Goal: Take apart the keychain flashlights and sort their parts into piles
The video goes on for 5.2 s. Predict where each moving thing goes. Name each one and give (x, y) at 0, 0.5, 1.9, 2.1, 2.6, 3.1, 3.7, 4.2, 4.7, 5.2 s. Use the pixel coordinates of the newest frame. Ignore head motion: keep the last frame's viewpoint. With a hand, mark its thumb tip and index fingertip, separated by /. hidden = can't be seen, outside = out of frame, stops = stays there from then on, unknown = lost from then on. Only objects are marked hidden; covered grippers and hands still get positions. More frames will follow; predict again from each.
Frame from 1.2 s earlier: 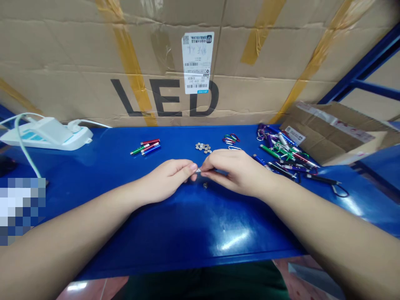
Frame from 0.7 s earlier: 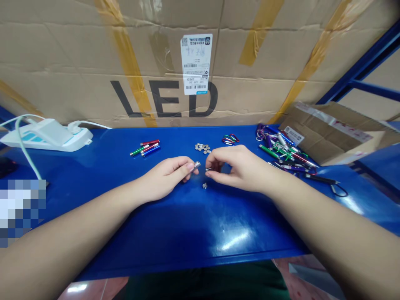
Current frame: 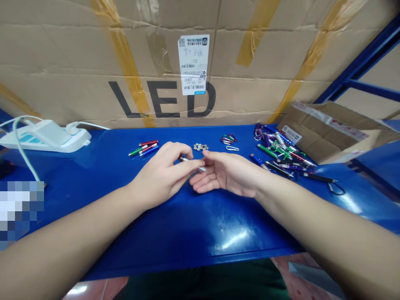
silver flashlight body: (194, 164) (192, 159) (176, 157) (174, 157) (175, 158) stops
bunch of button batteries: hidden (210, 175) (201, 144) (201, 147) stops
left hand: (194, 167)/(202, 163) (195, 165)/(202, 163) (168, 157)/(181, 156) (167, 157)/(180, 157) (166, 158)/(180, 158) (166, 157)/(180, 157) (166, 159)/(179, 160) stops
right hand: (201, 152)/(195, 167) (199, 154)/(194, 166) (209, 144)/(200, 145) (206, 142)/(198, 143) (208, 144)/(199, 141) (204, 140)/(198, 141) (195, 138)/(189, 140) (206, 140)/(202, 143) (203, 147)/(197, 149) (202, 146)/(198, 148)

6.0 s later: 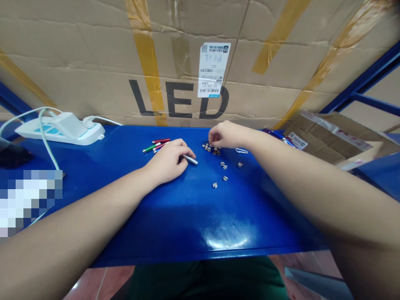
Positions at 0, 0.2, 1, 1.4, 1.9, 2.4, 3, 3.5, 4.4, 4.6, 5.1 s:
silver flashlight body: (190, 159) (190, 159) (190, 159) (190, 160) (190, 160) (191, 160) (195, 157) (197, 152) (182, 154) (173, 156) (163, 151)
small metal end cap: (223, 163) (223, 163) (223, 163) (223, 163) (223, 163) (223, 163) (223, 163) (225, 156) (237, 173) (236, 175) (234, 176)
left hand: (184, 158)/(196, 159) (184, 158)/(196, 159) (185, 159)/(196, 160) (185, 160)/(195, 160) (185, 160)/(196, 161) (185, 159)/(196, 160) (193, 160)/(198, 157) (197, 159)/(202, 147) (180, 159)/(189, 149) (171, 161)/(178, 150) (164, 153)/(163, 145)
right hand: (217, 145)/(212, 145) (222, 146)/(218, 146) (203, 160)/(202, 137) (193, 154)/(193, 140) (211, 140)/(205, 139) (214, 152)/(213, 149) (225, 151)/(220, 153) (228, 154)/(221, 156) (236, 177)/(239, 174) (233, 183)/(239, 178) (251, 157)/(253, 154)

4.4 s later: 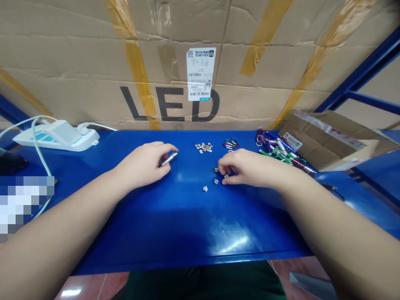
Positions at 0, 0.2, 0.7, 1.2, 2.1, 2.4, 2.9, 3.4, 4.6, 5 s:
silver flashlight body: (169, 158) (161, 160) (153, 156) hidden hidden (152, 155) stops
green flashlight body: hidden hidden hidden (270, 156) (257, 126) (207, 163) (200, 171) (192, 168) (190, 175) (194, 176)
green carabiner: hidden hidden hidden hidden (273, 151) (227, 179) (220, 165) (212, 167) (212, 178) (210, 179)
left hand: (169, 164)/(178, 153) (160, 166)/(168, 154) (154, 157)/(153, 150) (165, 151)/(165, 142) (168, 152)/(168, 136) (202, 175)/(204, 155) (199, 175)/(207, 164) (196, 171)/(199, 167) (201, 179)/(207, 175) (205, 177)/(205, 175)
right hand: (225, 181)/(227, 177) (222, 186)/(228, 181) (239, 160)/(242, 156) (270, 154)/(268, 154) (251, 124)/(249, 128) (208, 168)/(209, 162) (209, 173)/(210, 167) (206, 176)/(209, 168) (208, 192)/(214, 185) (210, 191)/(213, 185)

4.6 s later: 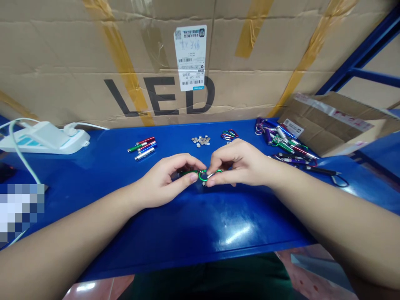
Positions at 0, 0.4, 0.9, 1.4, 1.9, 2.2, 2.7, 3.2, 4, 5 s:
green flashlight body: (186, 172) (190, 173) (189, 172) (180, 167) (178, 166) (178, 166) (194, 166) (197, 166) (202, 175) (194, 163)
green carabiner: (209, 175) (206, 177) (205, 174) (227, 134) (234, 149) (230, 145) (230, 144) stops
small metal end cap: hidden hidden hidden (193, 162) (191, 161) (190, 162) (203, 163) (208, 166) (213, 175) (205, 162)
left hand: (198, 176)/(204, 170) (202, 174)/(202, 171) (195, 172)/(198, 169) (194, 168)/(191, 165) (190, 166)/(188, 164) (191, 166)/(189, 164) (201, 172)/(194, 160) (197, 169)/(200, 164) (203, 179)/(198, 181) (194, 167)/(197, 164)
right hand: (207, 189)/(213, 181) (207, 189)/(211, 182) (203, 190)/(210, 179) (224, 134)/(231, 141) (238, 150)/(238, 152) (238, 145)/(235, 146) (206, 162)/(209, 165) (208, 168)/(212, 173) (213, 179)/(222, 185) (201, 164)/(209, 173)

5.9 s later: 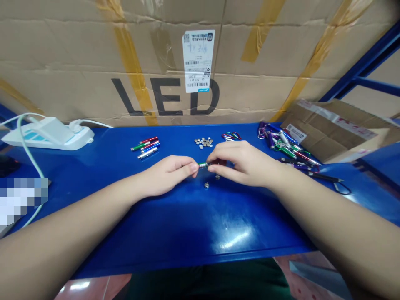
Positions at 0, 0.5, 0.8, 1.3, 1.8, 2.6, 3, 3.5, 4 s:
green flashlight body: (198, 166) (198, 167) (199, 164) (198, 164) (195, 159) (202, 158) (197, 157) (201, 157) hidden
small metal end cap: (208, 165) (208, 166) (207, 162) (209, 163) (222, 157) hidden hidden hidden hidden
left hand: (202, 166)/(193, 179) (203, 163)/(190, 180) (202, 161)/(195, 176) (201, 162)/(196, 175) (200, 163)/(199, 162) (198, 159)/(209, 154) (201, 165)/(212, 164) (197, 160)/(206, 154) (194, 159)/(202, 159)
right hand: (208, 168)/(210, 170) (211, 168)/(212, 172) (208, 165)/(211, 166) (212, 167)/(211, 166) (223, 158)/(218, 158) (206, 144)/(192, 164) (203, 151)/(193, 163) (204, 150)/(194, 159) (206, 149)/(193, 158)

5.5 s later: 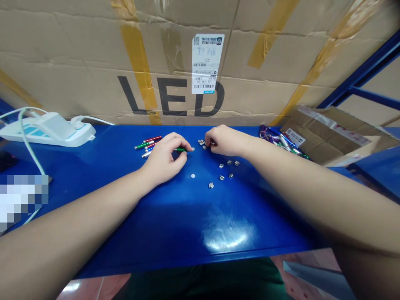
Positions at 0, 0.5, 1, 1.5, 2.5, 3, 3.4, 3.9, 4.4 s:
green flashlight body: (182, 149) (182, 150) (181, 151) (181, 151) (181, 150) (180, 150) (180, 151) (175, 144) (157, 147)
single button battery: (193, 176) (193, 176) (193, 176) (193, 176) (193, 176) (202, 159) (206, 151) (211, 150) (211, 149)
left hand: (184, 152)/(191, 151) (184, 152)/(191, 153) (184, 153)/(191, 153) (184, 153)/(191, 154) (184, 153)/(190, 154) (182, 153)/(189, 153) (183, 153)/(189, 154) (178, 147)/(177, 147) (164, 149)/(164, 144)
right hand: (215, 147)/(207, 148) (215, 148)/(208, 148) (217, 151)/(210, 149) (215, 158)/(210, 159) (209, 158)/(206, 160) (209, 159)/(205, 162) (213, 152)/(208, 153) (222, 151)/(214, 152) (249, 141)/(241, 138)

